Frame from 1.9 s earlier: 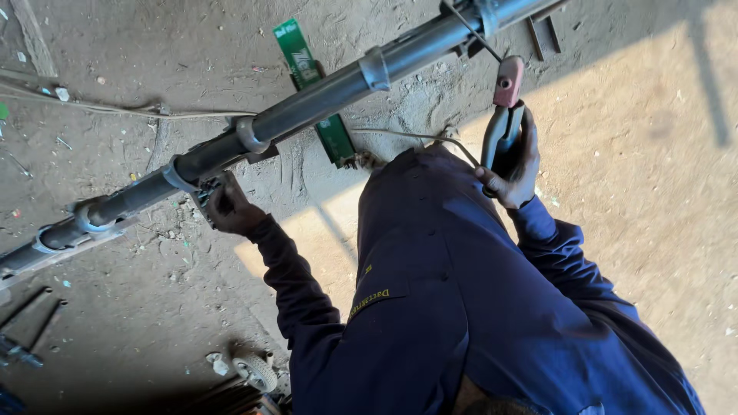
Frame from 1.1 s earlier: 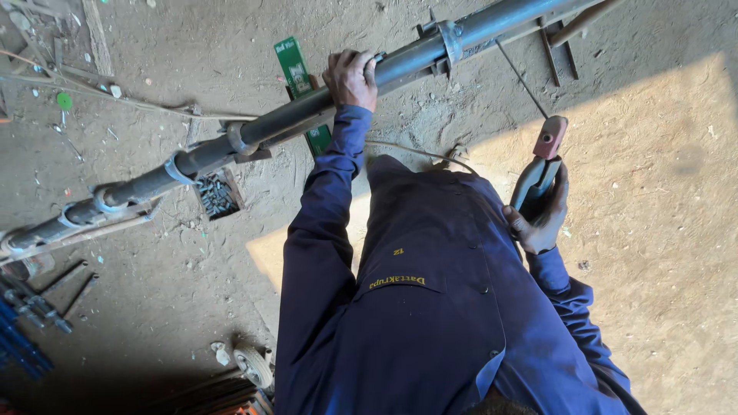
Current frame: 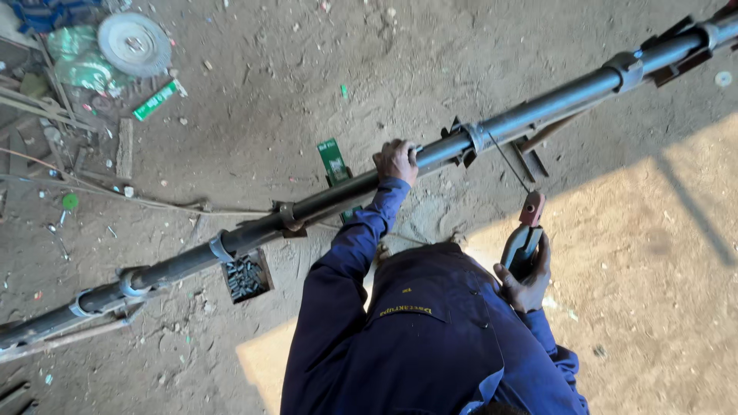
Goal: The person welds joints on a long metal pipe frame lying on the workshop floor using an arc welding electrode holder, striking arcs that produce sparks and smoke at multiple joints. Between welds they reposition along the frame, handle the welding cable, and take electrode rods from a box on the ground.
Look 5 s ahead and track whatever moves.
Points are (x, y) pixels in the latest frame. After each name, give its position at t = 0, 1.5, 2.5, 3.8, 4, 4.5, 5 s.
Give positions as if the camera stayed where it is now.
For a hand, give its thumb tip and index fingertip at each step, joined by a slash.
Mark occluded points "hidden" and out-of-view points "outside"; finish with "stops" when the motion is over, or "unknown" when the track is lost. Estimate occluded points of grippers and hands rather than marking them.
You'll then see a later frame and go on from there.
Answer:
welding electrode holder with rod: (525, 239) (555, 220) (547, 218) (479, 281) (471, 270) (468, 252) (473, 249)
left hand: (413, 152)/(415, 148) (400, 155)/(400, 152) (403, 152)/(400, 151) (399, 187)/(394, 163) (376, 201)/(369, 179) (337, 231)/(323, 213) (311, 235)/(300, 223)
right hand: (497, 266)/(540, 232) (535, 254)/(569, 210) (530, 251)/(559, 210) (446, 300)/(496, 280) (439, 293)/(486, 266) (456, 283)/(484, 248) (470, 269)/(493, 241)

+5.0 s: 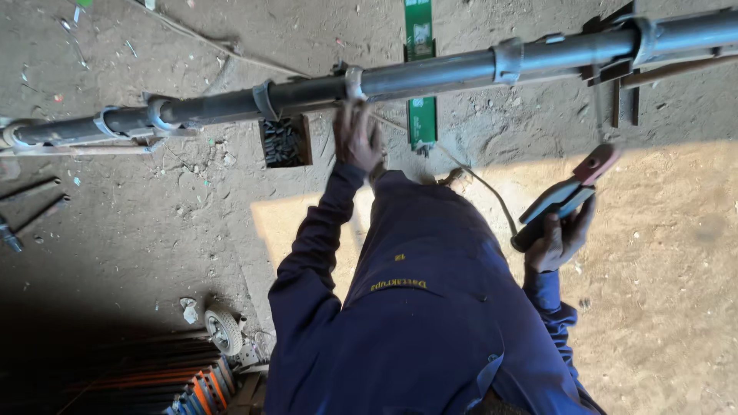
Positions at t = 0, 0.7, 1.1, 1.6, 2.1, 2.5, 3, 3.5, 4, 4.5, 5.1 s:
welding electrode holder with rod: (565, 194) (495, 191) (486, 176) (505, 178) (519, 167) (502, 174) (490, 168) (496, 163) (507, 153) stops
left hand: (379, 121)/(369, 103) (308, 68)/(297, 51) (305, 69)/(301, 55) (311, 73)/(308, 58) (318, 70)/(312, 56) (306, 71)/(303, 59) (304, 69)/(300, 56) (311, 72)/(306, 57) (317, 65)/(311, 53) stops
right hand: (553, 214)/(594, 192) (470, 210)/(516, 196) (464, 194)/(508, 178) (482, 196)/(526, 184) (497, 186)/(542, 169) (481, 197)/(522, 182) (470, 186)/(512, 171) (476, 183)/(517, 164) (487, 172)/(530, 152) (484, 171)/(527, 152) (480, 171)/(523, 151)

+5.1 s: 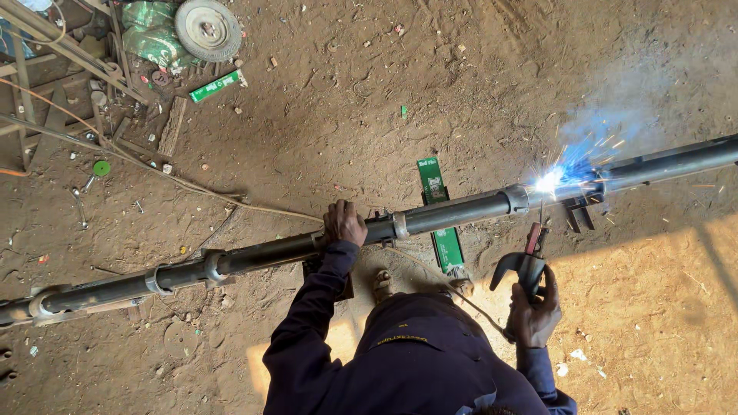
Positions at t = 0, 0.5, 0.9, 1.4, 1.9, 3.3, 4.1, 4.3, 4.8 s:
welding electrode holder with rod: (528, 269) (546, 271) (539, 291) (538, 273) (533, 270) (522, 270) (519, 281) (515, 278) (524, 270)
right hand: (516, 288)/(545, 268) (532, 286)/(563, 270) (528, 304)/(520, 299) (528, 293)/(517, 295) (528, 288)/(521, 285) (509, 285)/(506, 288) (508, 292)/(506, 299) (504, 289)/(502, 297) (513, 283)/(508, 295)

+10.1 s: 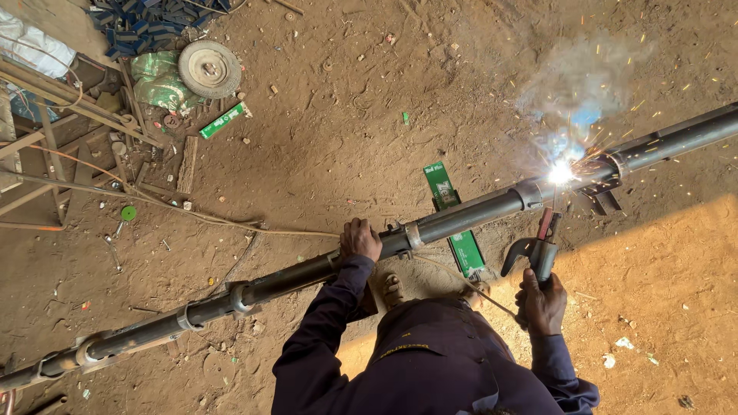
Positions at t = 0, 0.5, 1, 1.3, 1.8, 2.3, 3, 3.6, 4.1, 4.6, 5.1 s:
welding electrode holder with rod: (539, 254) (539, 252) (540, 253) (539, 252) (538, 253) (531, 253) (533, 262) (537, 269) (568, 282) (580, 283) (537, 299)
left hand: (371, 233)/(367, 228) (372, 233)/(367, 229) (372, 232)/(367, 228) (373, 233)/(367, 228) (372, 233)/(368, 228) (369, 234)/(367, 229) (362, 233)/(360, 230) (367, 233)/(362, 231) (393, 239)/(382, 224) (404, 257)/(399, 222) (400, 256)/(395, 226)
right hand: (527, 268)/(529, 283) (528, 267)/(529, 281) (528, 266)/(529, 282) (528, 266)/(529, 281) (527, 268)/(529, 281) (521, 270)/(524, 280) (523, 275)/(523, 284) (529, 282)/(529, 290) (550, 295)/(553, 294) (581, 305)/(580, 299) (558, 318)/(546, 302)

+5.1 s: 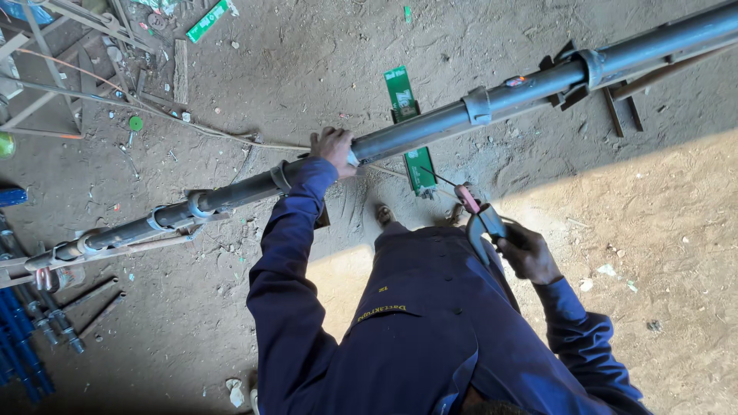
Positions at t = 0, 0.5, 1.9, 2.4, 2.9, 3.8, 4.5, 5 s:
welding electrode holder with rod: (484, 221) (447, 238) (414, 237) (405, 235) (400, 232) (401, 227) (402, 222) (398, 222)
left hand: (354, 172)/(351, 139) (362, 171)/(354, 135) (358, 169)/(354, 138) (357, 170)/(354, 136) (357, 168)/(352, 140) (359, 160)/(356, 136) (362, 159)/(357, 133) (361, 155)/(363, 134)
right hand: (500, 241)/(494, 225) (435, 275)/(448, 252) (396, 267)/(431, 233) (384, 267)/(419, 232) (379, 266)/(417, 232) (382, 258)/(415, 228) (384, 251)/(420, 220) (380, 252)/(411, 221)

